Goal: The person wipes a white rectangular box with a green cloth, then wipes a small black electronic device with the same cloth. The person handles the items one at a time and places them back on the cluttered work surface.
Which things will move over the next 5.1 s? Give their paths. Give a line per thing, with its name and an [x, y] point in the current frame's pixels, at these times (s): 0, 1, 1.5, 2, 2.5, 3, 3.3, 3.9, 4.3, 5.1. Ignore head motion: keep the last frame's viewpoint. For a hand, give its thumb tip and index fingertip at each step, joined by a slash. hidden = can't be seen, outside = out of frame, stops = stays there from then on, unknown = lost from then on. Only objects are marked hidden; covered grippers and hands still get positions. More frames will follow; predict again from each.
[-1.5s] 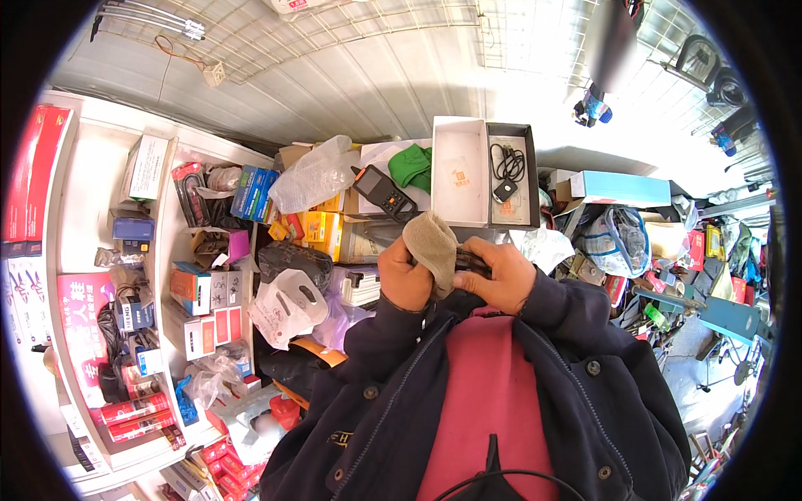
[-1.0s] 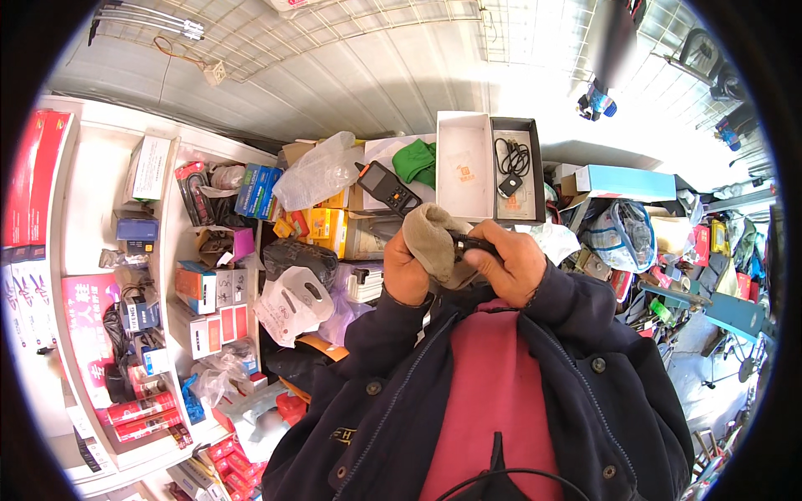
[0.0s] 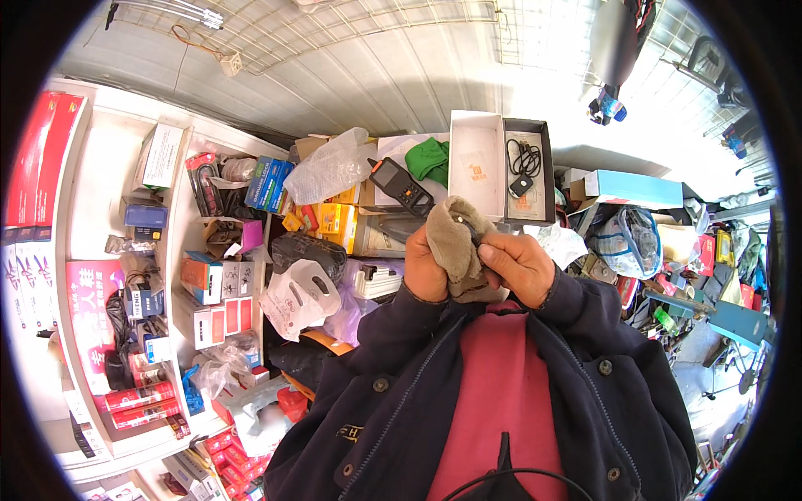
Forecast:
beige cloth: [456, 245] [457, 244] [444, 232] [456, 231] [415, 252] [407, 253] [404, 250] [403, 240] [407, 249] [512, 249]
small black plug-like device: [469, 229] [481, 225] [487, 232] [485, 228] [539, 167] [534, 150] [532, 138] stops
small clear plastic bag: [474, 167] [474, 167] [474, 167] [474, 167] [474, 167] [474, 167] hidden hidden hidden [570, 260]
left hand: [462, 235]/[462, 215] [469, 238]/[469, 223] [437, 226]/[443, 205] [467, 219]/[469, 210] [366, 233]/[389, 221] [374, 240]/[389, 229] [373, 239]/[388, 228] [378, 231]/[393, 221] [386, 239]/[394, 228] [514, 231]/[529, 218]
right hand: [483, 246]/[489, 271] [494, 227]/[483, 262] [493, 226]/[487, 264] [491, 217]/[479, 257] [537, 168]/[531, 160] [511, 166]/[510, 151] [480, 177]/[485, 163] [484, 181]/[483, 164] [474, 182]/[478, 178] [578, 270]/[583, 251]

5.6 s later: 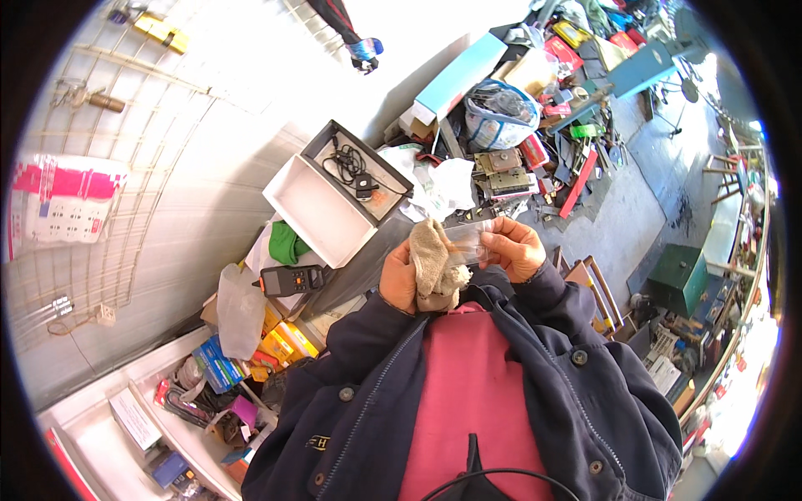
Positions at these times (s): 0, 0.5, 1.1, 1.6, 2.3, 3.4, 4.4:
beige cloth: [436, 263] [508, 251] [538, 271] [542, 273] [519, 269] [318, 358] [436, 218]
small clear plastic bag: [466, 240] [566, 243] [554, 298] hidden hidden hidden hidden
white rectangular box: [320, 210] [320, 210] [320, 210] [320, 210] [320, 210] [316, 217] [465, 199]
left hand: [438, 253]/[441, 236] [507, 232]/[514, 216] [542, 245]/[537, 247] [548, 264]/[539, 253] [533, 284]/[537, 251] [298, 388]/[295, 356] [429, 211]/[435, 194]
right hand: [485, 236]/[479, 229] [574, 253]/[570, 252] [546, 307]/[543, 308] [544, 336]/[536, 337] [531, 226]/[523, 224] [373, 234]/[372, 227] [567, 252]/[510, 205]

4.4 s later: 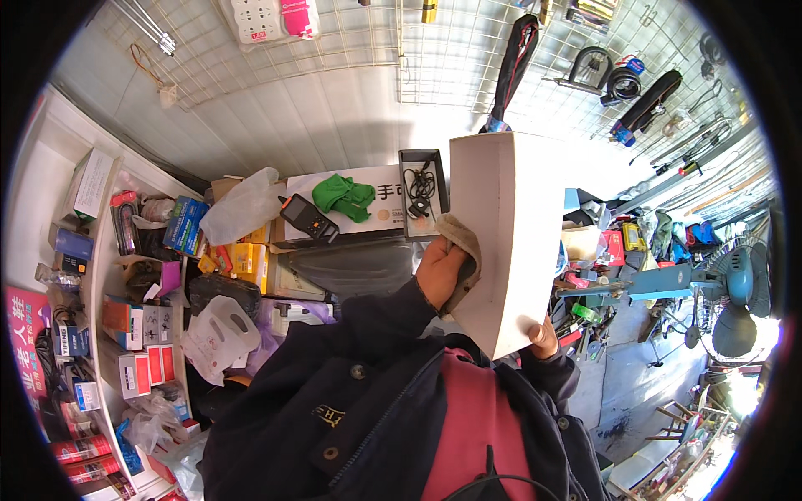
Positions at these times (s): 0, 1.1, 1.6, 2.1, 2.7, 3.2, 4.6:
beige cloth: [464, 253] [518, 269] [563, 261] [588, 271] [595, 276] [606, 239] [585, 283]
white rectangular box: [504, 240] [611, 347] [600, 306] [597, 328] [605, 312] [586, 305] [583, 318]
left hand: [464, 244]/[475, 239] [506, 253]/[513, 234] [578, 310]/[593, 309] [592, 349]/[612, 331] [611, 347]/[625, 331] [622, 280]/[640, 262] [618, 351]/[629, 328]
right hand: [534, 334]/[510, 290] [596, 404]/[586, 368] [554, 379]/[539, 343] [620, 333]/[610, 307] [636, 328]/[626, 306] [631, 315]/[622, 290] [628, 335]/[629, 306]

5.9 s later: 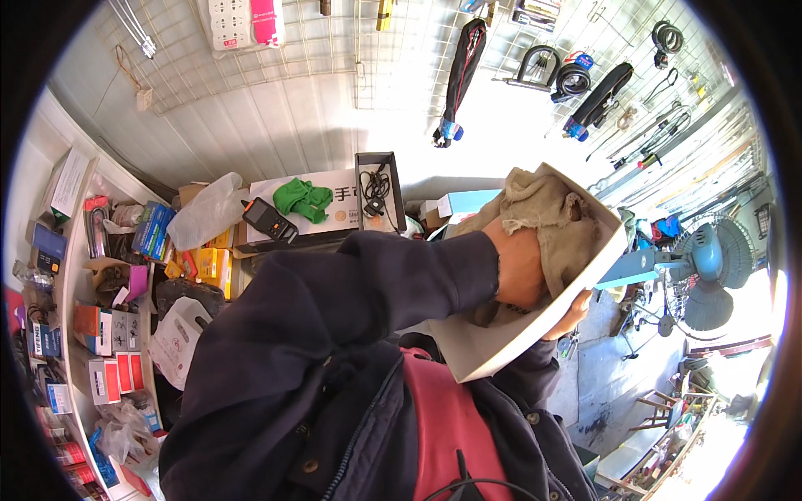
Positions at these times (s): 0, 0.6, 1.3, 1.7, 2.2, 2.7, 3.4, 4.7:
beige cloth: [549, 223] [524, 285] [512, 310] [513, 318] [547, 308] [548, 288] [505, 323] [517, 317]
white rectangular box: [533, 276] [559, 278] [565, 283] [556, 282] [576, 280] [581, 279] [558, 272] [538, 277]
left hand: [561, 290]/[583, 263] [530, 321]/[558, 283] [480, 353]/[488, 342] [511, 316]/[529, 310] [532, 342]/[557, 331] [520, 314]/[517, 308] [473, 334]/[470, 324] [507, 329]/[525, 327]
right hand: [588, 290]/[564, 288] [603, 300]/[588, 273] [590, 313]/[590, 289] [585, 302]/[573, 278] [592, 299]/[578, 273] [600, 310]/[585, 282] [604, 321]/[590, 287] [592, 294]/[575, 262]

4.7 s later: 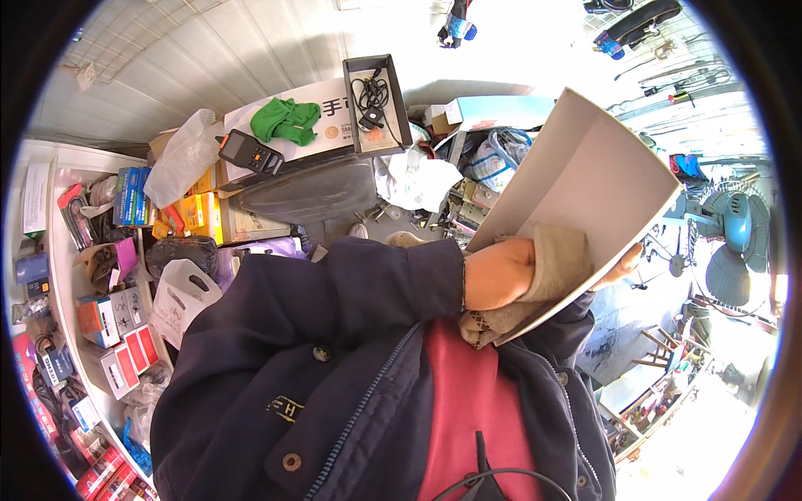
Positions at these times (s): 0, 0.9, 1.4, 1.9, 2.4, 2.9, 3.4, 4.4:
beige cloth: [551, 267] [530, 173] [461, 223] [430, 216] [428, 198] [471, 215] [454, 96] [491, 99]
white rectangular box: [573, 213] [521, 224] [531, 204] [505, 176] [472, 130] [464, 131] [443, 150] [524, 127]
left hand: [540, 282]/[559, 279] [499, 201]/[522, 175] [485, 289]/[493, 270] [454, 282]/[483, 267] [470, 253]/[482, 231] [441, 266]/[439, 230] [428, 143]/[419, 123] [495, 94]/[500, 93]
right hand: [632, 248]/[615, 202] [608, 219]/[580, 185] [594, 200]/[569, 166] [570, 163]/[539, 133] [505, 201]/[524, 161] [510, 198]/[519, 156] [491, 212]/[499, 156] [522, 228]/[517, 181]

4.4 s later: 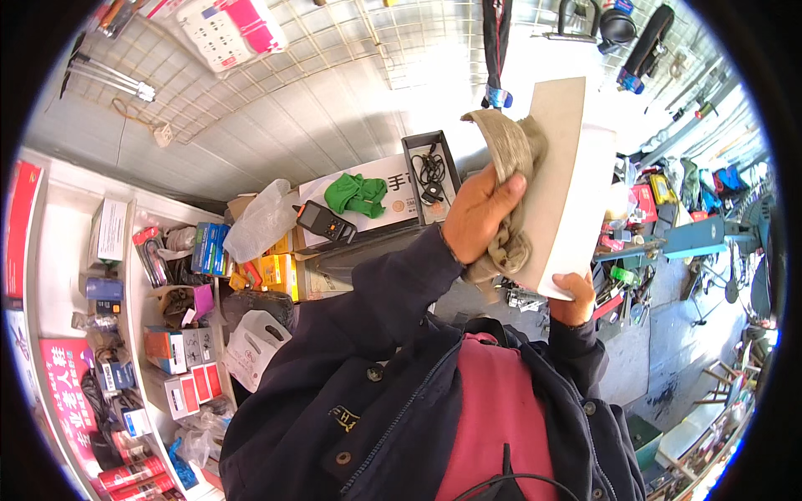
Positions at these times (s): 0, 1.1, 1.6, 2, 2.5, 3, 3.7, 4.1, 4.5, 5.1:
beige cloth: [513, 188] [391, 165] [359, 154] [356, 173] stops
white rectangular box: [561, 190] [581, 211] [560, 210] [536, 209] [520, 200] [490, 197] [455, 174] [469, 182] [464, 193] [449, 210]
green cloth: [356, 194] [356, 194] [356, 194] [356, 194] [364, 189] [327, 182] [353, 152] [335, 166] [331, 198] [297, 156]
left hand: [521, 177]/[530, 169] [408, 125]/[422, 124] [347, 134]/[355, 132] [376, 179]/[370, 180] [362, 218]/[362, 186] [308, 160]/[312, 167] [369, 197]/[382, 187] [330, 173]/[344, 140] [293, 188]/[336, 162] [312, 150]/[325, 128]
right hand: [565, 284]/[560, 241] [558, 274]/[564, 248] [563, 290]/[561, 262] [547, 286]/[546, 249] [531, 277]/[529, 242] [507, 270]/[501, 240] [492, 236]/[475, 204] [505, 253]/[494, 210] [494, 267]/[490, 224] [476, 277]/[474, 236]

